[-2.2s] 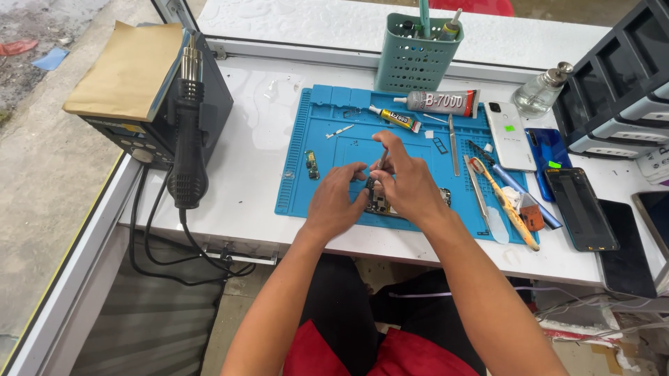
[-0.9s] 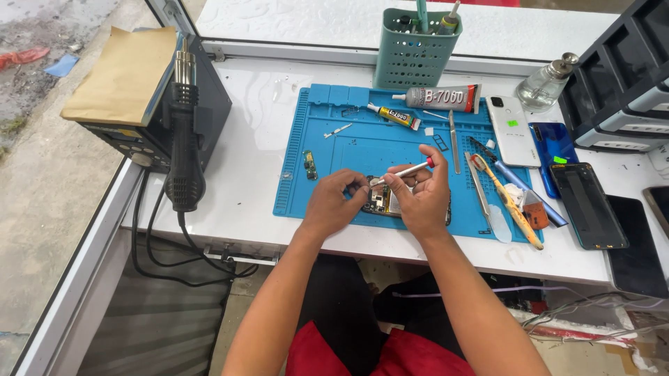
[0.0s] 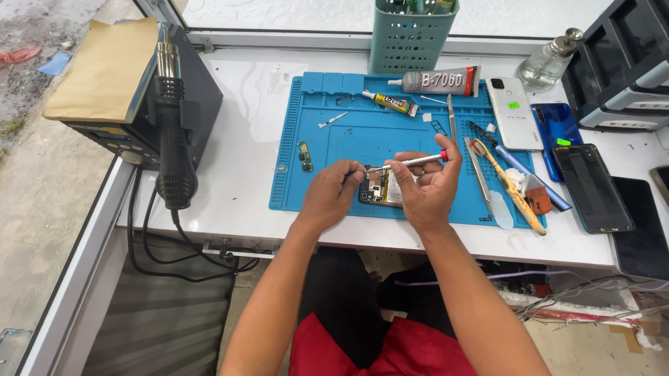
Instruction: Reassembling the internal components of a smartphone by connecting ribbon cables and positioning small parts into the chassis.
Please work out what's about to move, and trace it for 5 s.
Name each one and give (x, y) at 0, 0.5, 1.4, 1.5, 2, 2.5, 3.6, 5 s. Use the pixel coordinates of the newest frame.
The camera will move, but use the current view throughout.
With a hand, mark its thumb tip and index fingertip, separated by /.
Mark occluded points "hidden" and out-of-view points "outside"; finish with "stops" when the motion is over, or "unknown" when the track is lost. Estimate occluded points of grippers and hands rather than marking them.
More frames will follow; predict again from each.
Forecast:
silver screwdriver with red cap: (412, 162) (408, 165) (410, 166) (409, 166) (411, 167) (413, 168) (412, 165) (377, 170)
left hand: (359, 172)/(362, 176) (360, 172)/(364, 177) (364, 179)/(368, 178) (365, 179)/(369, 178) (366, 179)/(369, 179) (367, 180)/(369, 180) (347, 177)/(354, 154) (339, 173)/(350, 156)
right hand: (395, 167)/(439, 137) (393, 169)/(433, 140) (393, 172)/(431, 143) (392, 171)/(431, 143) (395, 172)/(432, 144) (395, 172)/(434, 143) (398, 167)/(429, 147) (371, 182)/(370, 145)

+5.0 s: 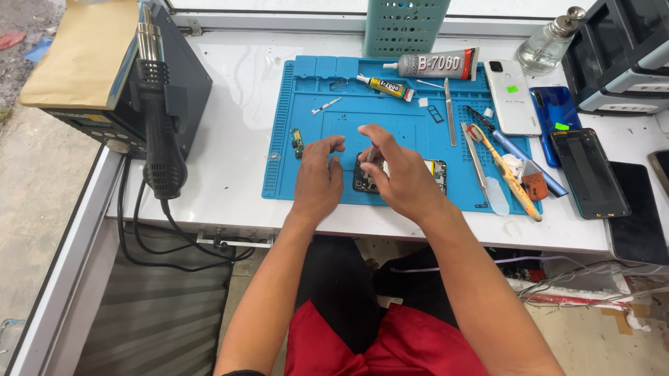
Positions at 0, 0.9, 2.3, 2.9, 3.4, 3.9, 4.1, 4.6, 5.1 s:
silver screwdriver with red cap: (370, 155) (365, 147) (410, 144) (402, 152) stops
left hand: (332, 159)/(342, 141) (333, 159)/(342, 141) (339, 149)/(348, 142) (358, 160)/(359, 152) (360, 162)/(358, 162) (353, 158)/(355, 162) (356, 160)/(357, 163) (355, 157)/(359, 154) (360, 162)/(360, 158)
right hand: (364, 167)/(362, 128) (361, 159)/(350, 124) (400, 143)/(433, 126) (391, 150)/(422, 135) (385, 153)/(416, 135) (387, 153)/(417, 134) (387, 154)/(417, 135) (393, 151)/(424, 134) (388, 156)/(419, 139)

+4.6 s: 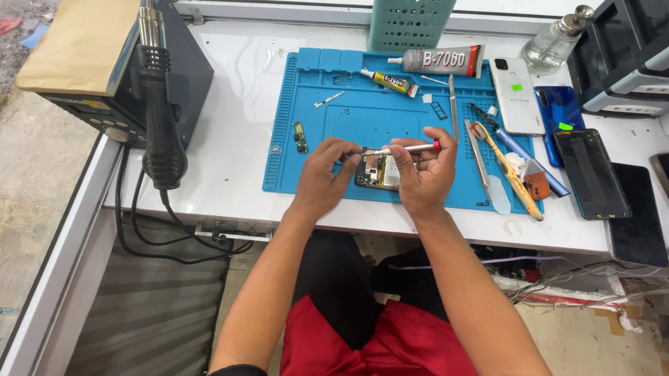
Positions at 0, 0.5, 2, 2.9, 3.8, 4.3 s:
silver screwdriver with red cap: (406, 149) (403, 151) (406, 153) (428, 150) (436, 146) (477, 162)
left hand: (357, 152)/(361, 150) (362, 157)/(362, 154) (351, 153)/(352, 157) (347, 117)/(346, 115) (326, 133)/(329, 121) (315, 107)/(312, 103)
right hand: (396, 147)/(427, 131) (391, 152)/(422, 135) (397, 152)/(427, 137) (419, 145)/(458, 133) (436, 143)/(478, 127) (473, 162)/(505, 135)

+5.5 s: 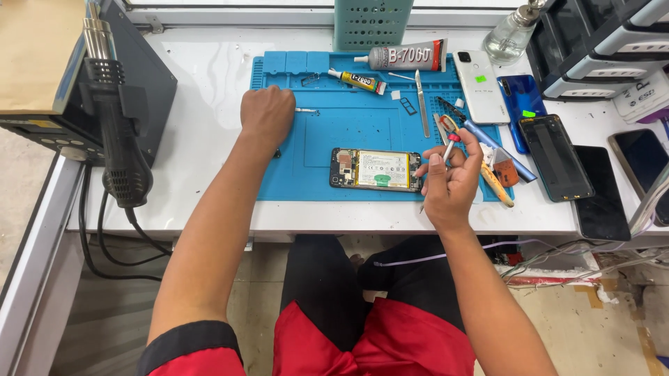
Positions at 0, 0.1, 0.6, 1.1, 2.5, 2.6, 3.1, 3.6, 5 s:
silver screwdriver with red cap: (444, 159) (444, 159) (444, 158) (444, 158) (390, 137) (390, 135) (381, 149) (377, 158) (362, 158)
thin metal bracket strip: (304, 110) (305, 112) (287, 99) (325, 119) (346, 159) (344, 159) hidden hidden hidden
left hand: (277, 110)/(280, 109) (277, 110)/(279, 109) (270, 112)/(267, 114) (323, 131)/(319, 137) (354, 168)/(355, 167) (345, 162)/(353, 159) (336, 151)/(342, 141) (340, 156)/(339, 151) (355, 181)/(348, 155)
right hand: (438, 157)/(460, 132) (438, 158)/(460, 133) (437, 158)/(459, 133) (438, 157)/(460, 133) (361, 143)/(363, 131) (360, 144)/(363, 133) (362, 167)/(359, 160) (372, 169)/(358, 156) (356, 167)/(357, 178)

